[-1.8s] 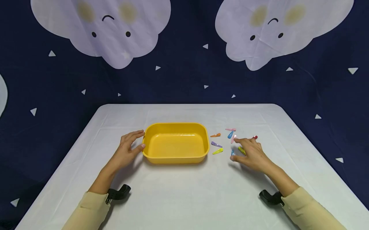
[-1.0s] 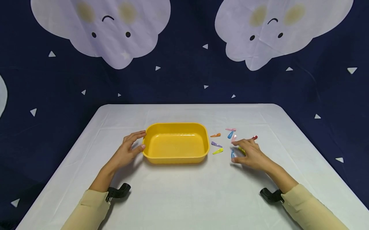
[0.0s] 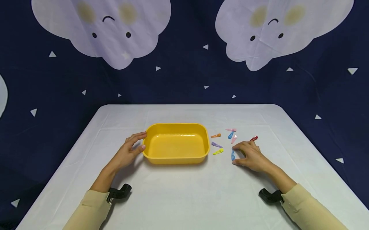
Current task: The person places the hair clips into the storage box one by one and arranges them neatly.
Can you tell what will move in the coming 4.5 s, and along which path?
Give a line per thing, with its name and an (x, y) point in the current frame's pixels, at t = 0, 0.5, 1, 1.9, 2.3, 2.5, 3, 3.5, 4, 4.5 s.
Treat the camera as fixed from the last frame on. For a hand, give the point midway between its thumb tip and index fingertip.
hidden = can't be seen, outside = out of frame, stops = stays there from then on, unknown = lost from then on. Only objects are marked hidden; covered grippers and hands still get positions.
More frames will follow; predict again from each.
blue hair clip: (233, 156) (233, 156) (233, 156) (228, 147) (218, 140) (212, 138) (196, 133) (180, 130) (167, 131) (159, 134)
right hand: (234, 155) (234, 156) (234, 157) (228, 148) (219, 141) (212, 138) (196, 134) (180, 131) (166, 132) (158, 134)

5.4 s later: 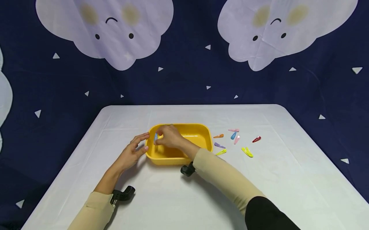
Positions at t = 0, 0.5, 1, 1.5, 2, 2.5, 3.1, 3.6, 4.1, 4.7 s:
blue hair clip: (156, 138) (156, 142) (155, 146) stops
right hand: (155, 139) (155, 143) (155, 146) (155, 147) (155, 148) (155, 148) (156, 143) (162, 132) (185, 128) (220, 134)

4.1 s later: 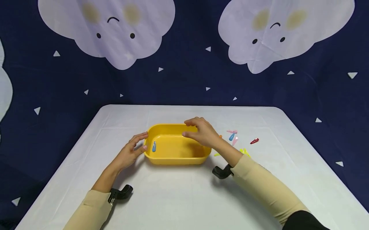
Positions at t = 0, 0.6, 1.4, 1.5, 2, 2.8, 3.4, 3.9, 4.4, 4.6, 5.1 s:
yellow hair clip: (246, 151) (246, 151) (246, 151) (246, 151) (246, 151) (246, 152) (246, 152) (248, 151) (249, 150) (249, 148) (241, 141)
right hand: (184, 129) (218, 135) (246, 144) (247, 146) (249, 152) (247, 153) (246, 153) (248, 153) (249, 151) (248, 149) (241, 141)

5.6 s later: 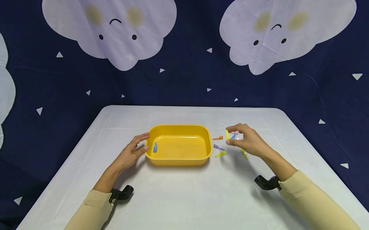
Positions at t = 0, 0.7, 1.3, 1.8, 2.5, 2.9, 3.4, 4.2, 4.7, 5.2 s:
yellow hair clip: (227, 135) (196, 129) (173, 131) (161, 132) (158, 138) (159, 143) (159, 145) stops
right hand: (226, 136) (195, 130) (172, 132) (160, 134) (158, 139) (158, 144) (158, 147) (158, 148) (158, 148) (159, 144)

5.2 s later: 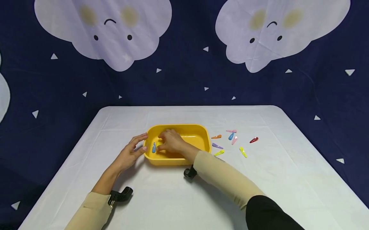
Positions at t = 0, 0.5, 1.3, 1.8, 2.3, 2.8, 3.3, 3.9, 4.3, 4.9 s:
right hand: (157, 144) (163, 136) (213, 136) (231, 151) (238, 154) (243, 151) (242, 149) (244, 151) stops

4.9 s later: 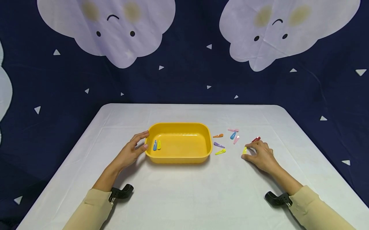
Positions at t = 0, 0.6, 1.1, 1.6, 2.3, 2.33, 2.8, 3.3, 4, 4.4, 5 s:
yellow hair clip: (245, 151) (245, 150) (242, 145) (231, 136) (204, 129) (203, 129) (187, 128) (172, 130) (163, 134) (162, 136) (162, 140)
right hand: (245, 152) (246, 151) (242, 146) (230, 136) (204, 130) (203, 130) (186, 129) (171, 131) (162, 135) (161, 136) (162, 141)

